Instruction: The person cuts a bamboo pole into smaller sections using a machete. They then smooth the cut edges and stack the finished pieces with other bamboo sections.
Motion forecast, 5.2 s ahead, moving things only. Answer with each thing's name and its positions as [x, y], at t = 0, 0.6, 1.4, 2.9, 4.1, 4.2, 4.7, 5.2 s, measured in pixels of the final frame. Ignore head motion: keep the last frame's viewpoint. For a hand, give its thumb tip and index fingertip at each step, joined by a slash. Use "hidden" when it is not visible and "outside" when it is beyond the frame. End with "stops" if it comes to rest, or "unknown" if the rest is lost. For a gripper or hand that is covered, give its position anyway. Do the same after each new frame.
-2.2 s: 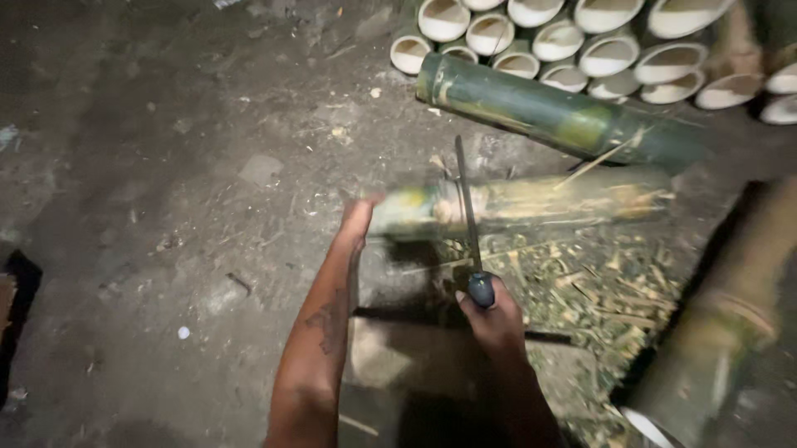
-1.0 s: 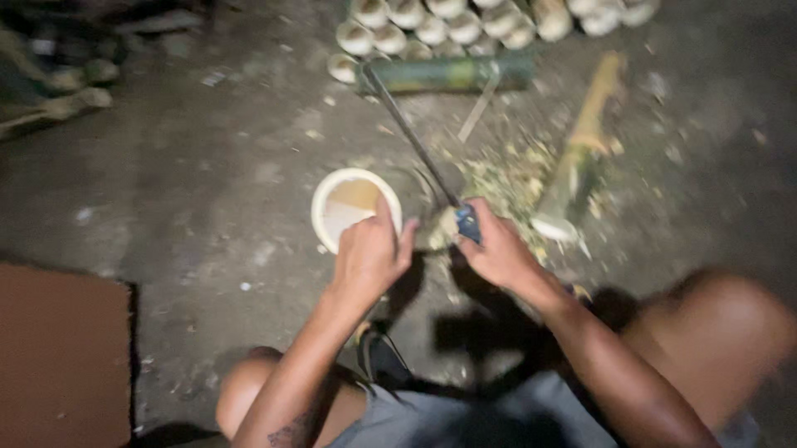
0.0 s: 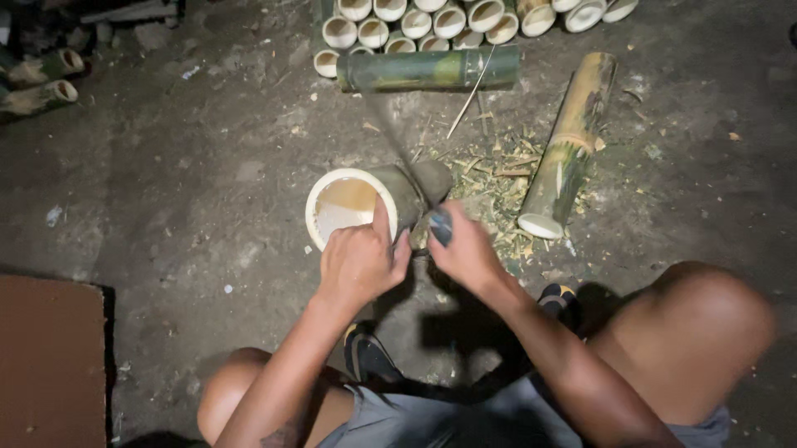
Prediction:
thick green bamboo section: [386, 202] [380, 203] [368, 203] [365, 204] [358, 206] [354, 216] [353, 209] [349, 205]
machete with dark blue handle: [403, 164] [398, 164] [407, 128] [360, 173] [379, 168] [377, 165] [362, 179] [418, 200]
left hand: [401, 236]/[372, 196] [399, 236]/[370, 199] [395, 235]/[366, 195] [370, 216]/[360, 232] [369, 216]/[362, 235] [371, 217]/[364, 234] [369, 217]/[360, 233] [344, 212]/[343, 228]
right hand: [429, 231]/[438, 212] [424, 231]/[432, 209] [429, 243]/[442, 224] [417, 260]/[422, 238] [418, 244]/[422, 225] [418, 246]/[423, 226] [418, 253]/[420, 233] [432, 245]/[439, 225]

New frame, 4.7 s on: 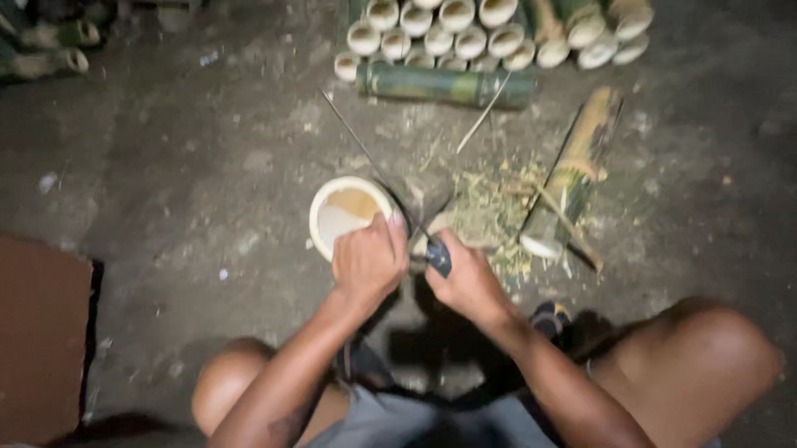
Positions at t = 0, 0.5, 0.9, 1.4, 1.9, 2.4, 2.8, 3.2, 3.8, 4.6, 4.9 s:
thick green bamboo section: [381, 209] [377, 205] [360, 200] [355, 204] [364, 201] [384, 216] [386, 223] [381, 212] [374, 195] [414, 232] [414, 233]
machete with dark blue handle: [386, 183] [432, 209] [444, 213] [434, 199] [462, 228] [392, 213] [396, 228] [422, 200] [444, 228] [423, 200] [439, 215]
left hand: [396, 217]/[384, 233] [373, 211]/[368, 227] [343, 194]/[343, 211] [328, 190]/[332, 210] [341, 186]/[340, 207] [373, 212]/[374, 229] [377, 214]/[374, 230] [378, 211]/[376, 231] [370, 191]/[349, 209] [418, 295]/[400, 294] [419, 296]/[402, 296]
right hand: [434, 258]/[438, 239] [442, 253]/[450, 234] [452, 250]/[460, 231] [459, 252]/[469, 231] [457, 257]/[464, 258] [429, 272]/[443, 267] [427, 265]/[437, 258] [435, 263]/[445, 258] [459, 270]/[472, 265] [452, 269]/[457, 252] [460, 265]/[467, 257]

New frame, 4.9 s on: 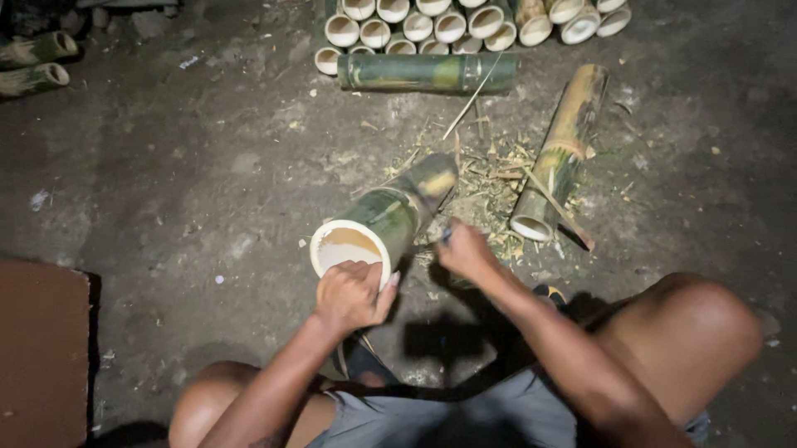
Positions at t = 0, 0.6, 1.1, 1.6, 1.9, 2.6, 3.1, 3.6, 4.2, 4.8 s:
thick green bamboo section: [389, 218] [385, 207] [377, 203] [376, 203] [373, 204] [359, 196] [375, 217] [369, 217] [372, 216] [365, 222]
machete with dark blue handle: [417, 199] [399, 204] [390, 205] [390, 210] [388, 211] [437, 200] [392, 187] [393, 210] [401, 206] [388, 190]
left hand: [398, 279]/[382, 280] [390, 259]/[376, 263] [386, 248]/[374, 258] [379, 243]/[371, 256] [378, 244]/[369, 254] [359, 209]/[344, 213] [375, 250]/[368, 259] [372, 246]/[364, 257] stops
right hand: [441, 246]/[448, 239] [425, 255]/[432, 242] [423, 252]/[431, 240] [418, 254]/[421, 237] [422, 250]/[428, 240] [453, 252]/[463, 243] [418, 258]/[425, 246] [418, 264]/[424, 247] [426, 260]/[433, 247] [411, 262]/[418, 249]

